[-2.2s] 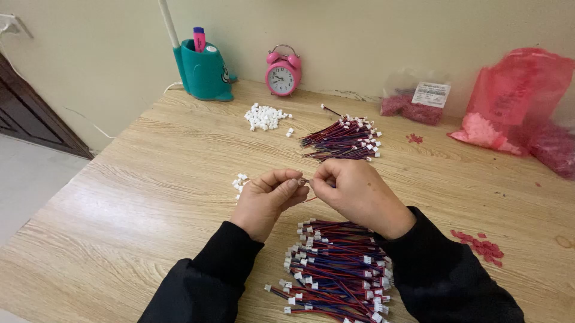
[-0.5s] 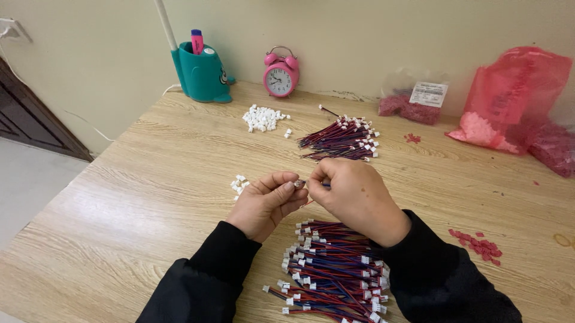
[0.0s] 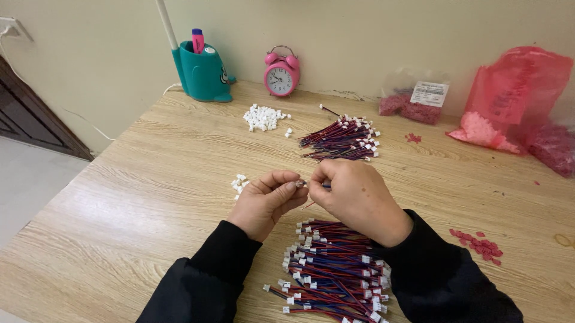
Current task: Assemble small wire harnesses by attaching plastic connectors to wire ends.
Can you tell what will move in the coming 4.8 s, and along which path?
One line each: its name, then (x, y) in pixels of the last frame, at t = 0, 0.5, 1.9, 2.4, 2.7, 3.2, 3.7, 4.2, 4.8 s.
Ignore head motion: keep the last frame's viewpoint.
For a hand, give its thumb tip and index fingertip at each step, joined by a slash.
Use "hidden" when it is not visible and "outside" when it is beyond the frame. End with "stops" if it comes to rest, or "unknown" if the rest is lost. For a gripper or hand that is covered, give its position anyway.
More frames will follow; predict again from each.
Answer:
red, blue and black wire harness: (314, 185) (314, 185) (307, 181) (307, 180) (308, 182) (310, 183) (311, 186) (306, 187) (303, 182)
right hand: (312, 185)/(318, 188) (311, 183)/(314, 188) (310, 181)/(311, 187) (311, 182)/(312, 185) (310, 184)/(311, 187) (309, 186)/(313, 189) (310, 184)/(314, 190) (305, 186)/(309, 192) (297, 195)/(299, 196)

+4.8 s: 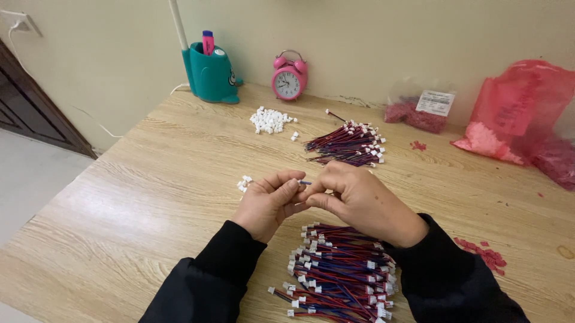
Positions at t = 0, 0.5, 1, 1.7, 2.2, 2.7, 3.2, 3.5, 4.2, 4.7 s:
red, blue and black wire harness: (313, 186) (314, 186) (315, 186) (349, 202) (352, 210) (332, 215) stops
red, blue and black wire harness: hidden hidden hidden hidden (350, 170) (319, 176) (309, 197) (327, 175) (313, 191) (320, 184)
small white plastic connector: (298, 182) (302, 185) (303, 185) hidden hidden hidden (310, 221) stops
left hand: (297, 182)/(303, 175) (299, 184)/(305, 179) (299, 185)/(305, 179) (313, 198)/(315, 190) (324, 215)/(326, 214) (318, 187)/(309, 163) (318, 192)/(321, 188) (295, 185)/(300, 183) (306, 194)/(310, 195) (300, 186)/(302, 180)
right hand: (307, 198)/(308, 199) (317, 188)/(323, 191) (319, 187)/(325, 191) (358, 158)/(353, 157) (363, 175)/(366, 177) (328, 180)/(335, 173) (317, 193)/(318, 193) (357, 176)/(355, 169) (311, 190)/(311, 194) (326, 187)/(324, 189)

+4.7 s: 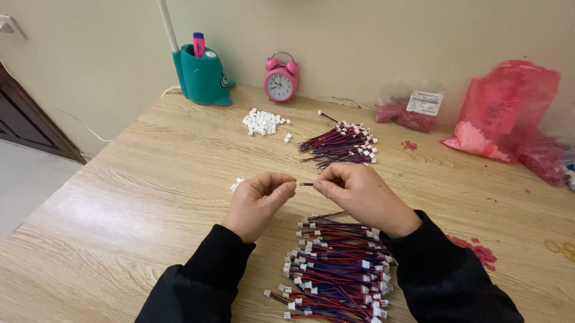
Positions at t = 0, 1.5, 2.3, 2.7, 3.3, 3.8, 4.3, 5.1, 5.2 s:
left hand: (293, 187)/(295, 181) (286, 179)/(289, 179) (264, 184)/(262, 179) (292, 177)/(292, 173) (296, 182)/(301, 181) (301, 185)/(301, 185) (295, 182)/(298, 181) (297, 182)/(303, 185) (297, 182)/(302, 187)
right hand: (320, 187)/(317, 189) (307, 184)/(307, 192) (309, 190)/(306, 195) (309, 187)/(310, 193) (313, 186)/(312, 189) (311, 188)/(311, 193) (313, 185)/(313, 190) (311, 188)/(311, 192) (310, 190)/(310, 194)

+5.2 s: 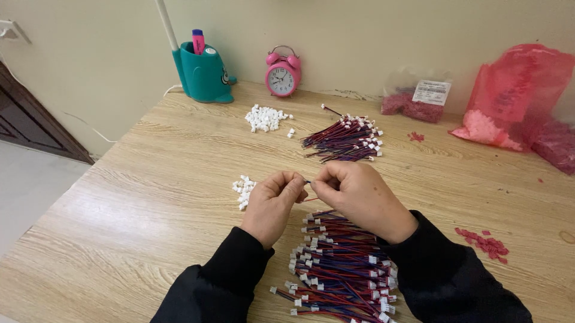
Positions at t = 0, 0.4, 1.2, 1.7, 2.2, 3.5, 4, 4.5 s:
left hand: (301, 178)/(306, 182) (303, 178)/(307, 180) (295, 177)/(300, 175) (299, 179)/(304, 176) (302, 180)/(306, 178) (300, 179)/(306, 180) (291, 170)/(295, 170) (291, 174)/(294, 168)
right hand: (313, 186)/(314, 190) (313, 181)/(314, 186) (315, 184)/(316, 190) (315, 185)/(318, 190) (311, 185)/(314, 192) (309, 184)/(307, 188) (305, 186)/(302, 186) (310, 182)/(313, 187)

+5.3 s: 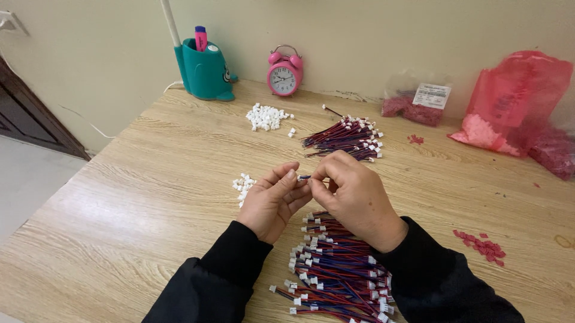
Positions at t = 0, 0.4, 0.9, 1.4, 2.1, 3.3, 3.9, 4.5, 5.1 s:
red, blue and black wire harness: (310, 178) (310, 179) (308, 180) (308, 180) (351, 204) hidden hidden hidden hidden
red, blue and black wire harness: hidden hidden hidden hidden hidden (351, 163) (302, 188) (325, 171) (316, 185)
small white plastic connector: (298, 177) (299, 178) (298, 178) (298, 178) (323, 209) hidden hidden hidden hidden
left hand: (292, 174)/(297, 167) (293, 174)/(297, 168) (293, 176)/(296, 168) (293, 175)/(296, 168) (320, 206)/(329, 204) (305, 178)/(307, 160) (315, 182)/(318, 176) (298, 179)/(300, 176) (308, 186)/(310, 181)
right hand: (313, 179)/(316, 185) (314, 180)/(318, 187) (311, 181)/(315, 188) (308, 180)/(312, 188) (383, 157)/(378, 155) (370, 158)/(372, 156) (314, 184)/(311, 178) (347, 170)/(339, 157) (319, 184)/(323, 189)

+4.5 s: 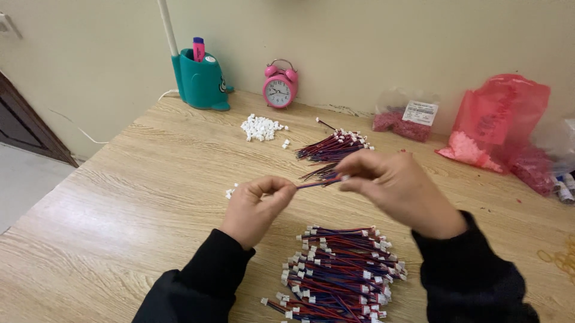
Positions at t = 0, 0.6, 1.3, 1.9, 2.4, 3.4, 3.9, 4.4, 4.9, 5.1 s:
red, blue and black wire harness: (319, 183) (310, 197) (310, 188) (308, 185) (306, 189) (304, 195) (311, 189) stops
left hand: (292, 191)/(294, 188) (302, 198)/(304, 193) (294, 188)/(296, 187) (292, 183)/(295, 185) (295, 186)/(296, 185) (267, 209)/(263, 202) (274, 202)/(276, 193) (299, 211)/(298, 210) (282, 198)/(284, 193) (291, 207)/(291, 198)
right hand: (341, 183)/(333, 170) (313, 196)/(317, 201) (323, 187)/(323, 193) (317, 181)/(315, 188) (306, 187)/(301, 186) (308, 194)/(304, 197) (313, 189)/(311, 191) (315, 192)/(315, 196) stops

